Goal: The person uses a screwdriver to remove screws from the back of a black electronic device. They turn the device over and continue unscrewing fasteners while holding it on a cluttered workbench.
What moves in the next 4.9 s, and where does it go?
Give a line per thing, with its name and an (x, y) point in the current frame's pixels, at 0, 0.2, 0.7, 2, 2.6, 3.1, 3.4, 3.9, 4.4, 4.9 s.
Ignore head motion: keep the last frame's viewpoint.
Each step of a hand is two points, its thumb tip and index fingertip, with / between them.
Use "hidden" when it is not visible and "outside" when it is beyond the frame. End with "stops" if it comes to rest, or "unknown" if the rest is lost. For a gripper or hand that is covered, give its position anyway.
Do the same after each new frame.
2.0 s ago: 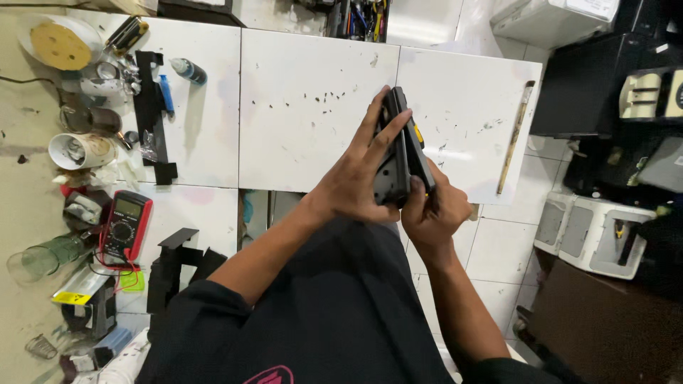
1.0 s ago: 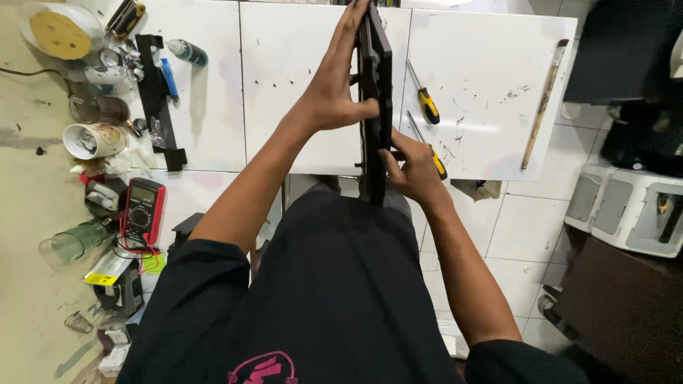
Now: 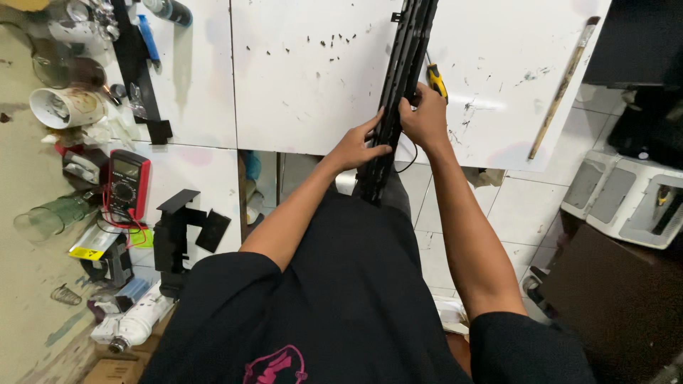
black keyboard: (397, 96) (400, 94) (401, 71) (405, 94) (402, 99) (408, 90) (450, 90) (465, 132) (449, 159) (453, 167)
left hand: (397, 154)/(391, 107) (395, 154)/(390, 109) (383, 151)/(380, 125) (382, 147)/(384, 126) (383, 145)/(383, 125) (390, 155)/(389, 129) (411, 169)/(421, 138) (425, 221)/(453, 214) (414, 247)/(427, 240) (405, 256)/(419, 252)
right hand: (403, 101)/(400, 95) (407, 100)/(405, 96) (397, 107)/(397, 112) (409, 105)/(403, 119) (410, 102)/(403, 120) (412, 119)/(408, 125) (460, 137)/(446, 132) (471, 186)/(451, 176) (447, 206)/(457, 175) (424, 208)/(425, 200)

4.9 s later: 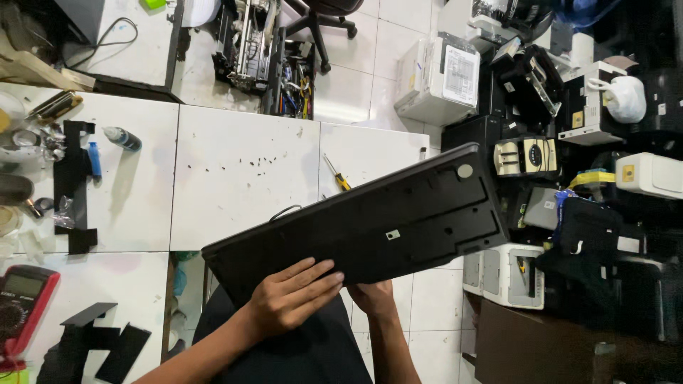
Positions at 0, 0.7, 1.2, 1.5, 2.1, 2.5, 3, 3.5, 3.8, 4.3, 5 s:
black keyboard: (357, 235) (307, 232) (283, 234) (276, 240) (271, 237) (273, 237) (272, 236) (273, 237) stops
yellow and black screwdriver: (346, 231) (346, 231) (346, 231) (339, 225) (335, 204) (330, 200) (329, 195) (338, 190) (328, 186) (337, 187) (328, 185)
left hand: (331, 298)/(342, 292) (305, 275)/(315, 264) (282, 271)/(293, 265) (278, 275)/(287, 267) (276, 264)/(289, 252) (277, 265)/(288, 255) (279, 264)/(291, 253) (281, 265)/(293, 253) (279, 269)/(293, 253) (278, 278)/(295, 260) (277, 277)/(295, 258)
right hand: (346, 280)/(345, 272) (321, 263)/(322, 248) (297, 259)/(297, 246) (342, 243)/(347, 229) (346, 232)/(343, 220) (344, 226)/(340, 216) (344, 216)/(339, 210) (346, 202)/(350, 203) (353, 204)/(347, 200) (348, 203)/(363, 205) (347, 202)/(351, 201)

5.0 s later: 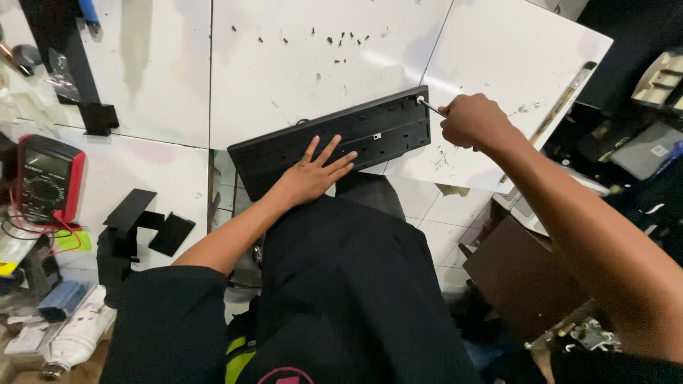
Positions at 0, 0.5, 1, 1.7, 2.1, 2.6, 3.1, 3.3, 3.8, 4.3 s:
yellow and black screwdriver: (442, 112) (443, 114) (444, 120) (442, 151) (455, 112) (456, 128) (447, 130) (450, 122) (454, 126) (443, 133)
left hand: (329, 185)/(354, 170) (327, 187)/(352, 170) (328, 212)/(349, 177) (434, 125)/(435, 130) (410, 126)/(421, 116) (404, 126)/(416, 116) (400, 128)/(414, 112) stops
right hand: (449, 129)/(451, 125) (451, 131)/(454, 127) (447, 138)/(449, 138) (441, 156)/(439, 155) (461, 127)/(458, 118) (459, 146)/(464, 130) (451, 149)/(450, 132) (454, 143)/(449, 124) (458, 146)/(459, 127) (445, 153)/(445, 138)

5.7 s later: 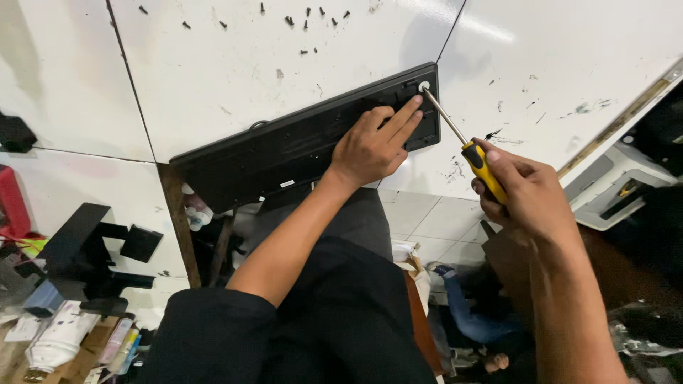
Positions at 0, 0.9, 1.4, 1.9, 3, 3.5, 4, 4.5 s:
black keyboard: (312, 140) (308, 144) (304, 145) (301, 148) (308, 143) (308, 143) (308, 143) (305, 138)
yellow and black screwdriver: (472, 153) (468, 145) (442, 118) (462, 144) (434, 102) (469, 141) (477, 128) (478, 129)
left hand: (398, 141)/(419, 118) (399, 143)/(419, 121) (410, 129)/(411, 115) (446, 129)/(440, 134) (458, 143)/(478, 119) (500, 131)/(516, 109) (467, 111)/(472, 119) (387, 98)/(407, 88)
right hand: (491, 156)/(472, 148) (476, 169)/(476, 142) (456, 128)/(460, 184) (466, 177)/(475, 143) (465, 143)/(455, 147) (490, 174)/(492, 161) (483, 158)/(486, 125) (488, 159)/(493, 121)

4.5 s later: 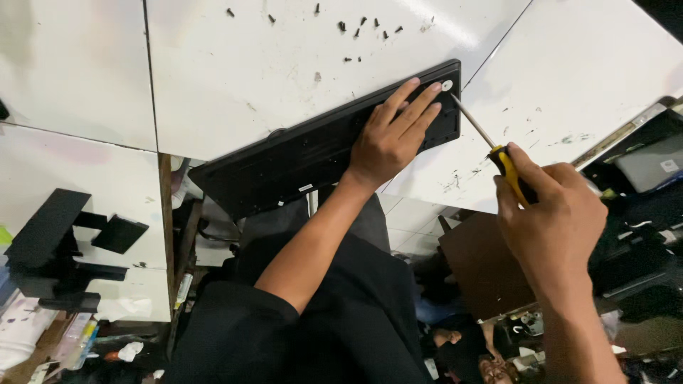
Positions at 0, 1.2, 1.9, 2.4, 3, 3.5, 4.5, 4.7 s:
black keyboard: (331, 143) (336, 140) (334, 141) (330, 144) (330, 157) (325, 164) (328, 155) (328, 155)
yellow and black screwdriver: (498, 155) (493, 151) (496, 139) (485, 147) (501, 120) (495, 144) (471, 157) (473, 156)
left hand: (419, 114)/(442, 108) (416, 117)/(436, 102) (418, 118)/(439, 103) (419, 118)/(439, 104) (442, 123)/(451, 106) (472, 117)/(477, 114) (476, 111)/(474, 110) (478, 111)/(478, 112)
right hand: (504, 183)/(515, 150) (500, 173)/(507, 151) (499, 153)/(497, 145) (479, 164)/(480, 146) (514, 144)/(520, 121) (515, 141)/(525, 147) (464, 184)/(481, 158) (469, 186)/(483, 160)

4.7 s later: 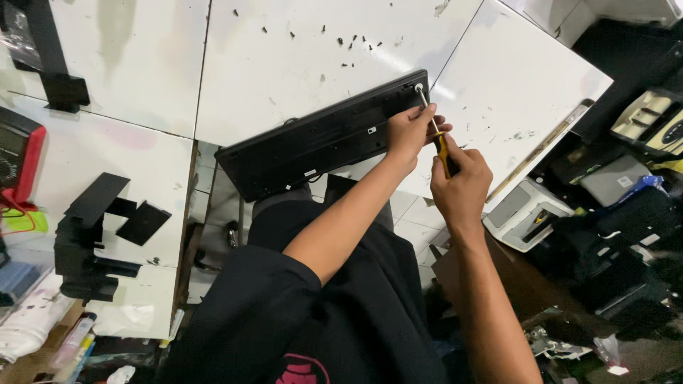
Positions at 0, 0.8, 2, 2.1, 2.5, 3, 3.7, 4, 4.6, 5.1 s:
yellow and black screwdriver: (440, 140) (471, 88) (462, 124) (464, 125) (462, 115) (472, 91) (471, 111) (474, 104) (469, 106) (466, 108)
left hand: (440, 105)/(441, 109) (461, 92)/(461, 100) (402, 101)/(428, 77) (403, 102)/(430, 75) (403, 103)/(430, 77) (445, 98)/(450, 92) (444, 116)/(458, 112) (457, 132)/(473, 107) (449, 115)/(454, 113) (446, 133)/(461, 117)
right hand: (440, 165)/(448, 141) (445, 98)/(491, 59) (480, 140)/(475, 128) (485, 140)/(475, 130) (477, 120)/(474, 116) (452, 79)/(475, 64) (473, 114)/(481, 105) (481, 101)/(503, 101) (465, 117)/(463, 106) (468, 120)/(452, 109)

